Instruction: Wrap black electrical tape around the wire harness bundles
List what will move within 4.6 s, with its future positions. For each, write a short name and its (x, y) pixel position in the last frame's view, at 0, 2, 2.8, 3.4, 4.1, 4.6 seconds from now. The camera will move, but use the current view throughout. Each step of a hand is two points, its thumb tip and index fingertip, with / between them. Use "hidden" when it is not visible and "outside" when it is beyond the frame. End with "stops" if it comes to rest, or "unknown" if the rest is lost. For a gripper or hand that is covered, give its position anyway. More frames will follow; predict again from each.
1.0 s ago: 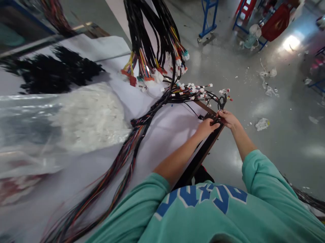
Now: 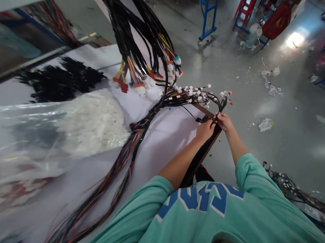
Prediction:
black-taped multicolor wire harness: (211, 126) (193, 139) stops
black-taped multicolor wire harness: (151, 115) (143, 122) (173, 136) (181, 156) (216, 145) (208, 132)
black-taped multicolor wire harness: (151, 112) (141, 119) (145, 123) (159, 122) (146, 112) (147, 111)
black-taped multicolor wire harness: (150, 110) (139, 118) (143, 122) (156, 120) (144, 110) (146, 110)
left hand: (213, 125)/(213, 124) (156, 117)/(155, 114) (188, 131)/(187, 138) (171, 117)/(167, 111) (150, 112)/(148, 107) unknown
right hand: (215, 114)/(216, 115) (219, 115)/(221, 116) (182, 120)/(185, 118) (186, 144)/(186, 134) (225, 132)/(227, 124) (217, 111)/(221, 111)

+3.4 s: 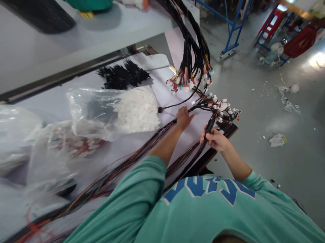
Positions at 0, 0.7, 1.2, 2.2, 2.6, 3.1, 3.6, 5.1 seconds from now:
black-taped multicolor wire harness: (204, 142) (230, 140) (222, 133) (226, 127) (226, 126) (224, 126) (225, 125) (222, 127)
black-taped multicolor wire harness: (182, 117) (171, 109) (173, 108) (178, 107) stops
black-taped multicolor wire harness: (181, 115) (171, 107) (174, 106) (179, 106) stops
left hand: (192, 115)/(188, 110) (176, 108)/(174, 104) unknown
right hand: (205, 137)/(204, 130) (238, 134)/(240, 128) (231, 117)/(235, 117) (231, 118)/(233, 121) (229, 121)/(231, 121) (224, 120)/(226, 120) (225, 121)/(227, 119) (225, 125)/(221, 125)

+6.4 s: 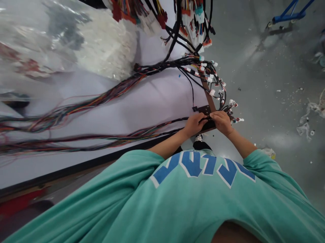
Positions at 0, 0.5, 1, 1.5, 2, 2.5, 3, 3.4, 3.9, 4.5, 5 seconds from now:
black-taped multicolor wire harness: (202, 121) (204, 120) (199, 115) (186, 126) stops
black-taped multicolor wire harness: (160, 68) (160, 68) (160, 68) (160, 77) (163, 86) (174, 88) (177, 99) (188, 103) (160, 75) (211, 114) (210, 118)
left hand: (207, 119)/(206, 119) (208, 121)/(207, 121) (202, 114)/(203, 110) (157, 80)/(156, 80) (161, 97)/(160, 95) (177, 95)/(176, 98) (173, 106)/(174, 112) (182, 112)/(188, 111) (149, 90)/(154, 82) (209, 118)/(212, 116) (206, 120)/(208, 119)
right hand: (212, 117)/(206, 118) (212, 119)/(207, 119) (214, 116)/(210, 113) (201, 97)/(196, 95) (182, 80)/(178, 80) (184, 89)/(182, 90) (184, 105)/(182, 103) (198, 108)/(197, 105) (187, 65)/(175, 53) (214, 116)/(210, 109) (215, 121)/(212, 115)

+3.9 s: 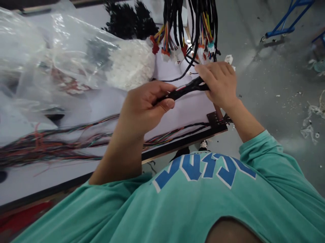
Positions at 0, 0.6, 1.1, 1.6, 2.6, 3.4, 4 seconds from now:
black-taped multicolor wire harness: (184, 90) (218, 118) (217, 122) (215, 123) (214, 123) (214, 120) (199, 126)
left hand: (177, 101)/(179, 95) (216, 122)/(219, 120) (213, 125)/(215, 124) (214, 126)/(215, 126) (213, 124)/(214, 124) (214, 124)/(213, 124) (190, 97)/(189, 90)
right hand: (201, 81)/(192, 72) (221, 121)/(216, 115) (221, 125)/(218, 120) (219, 124)/(216, 122) (219, 122)/(216, 120) (218, 124)/(215, 121) (227, 114)/(225, 111)

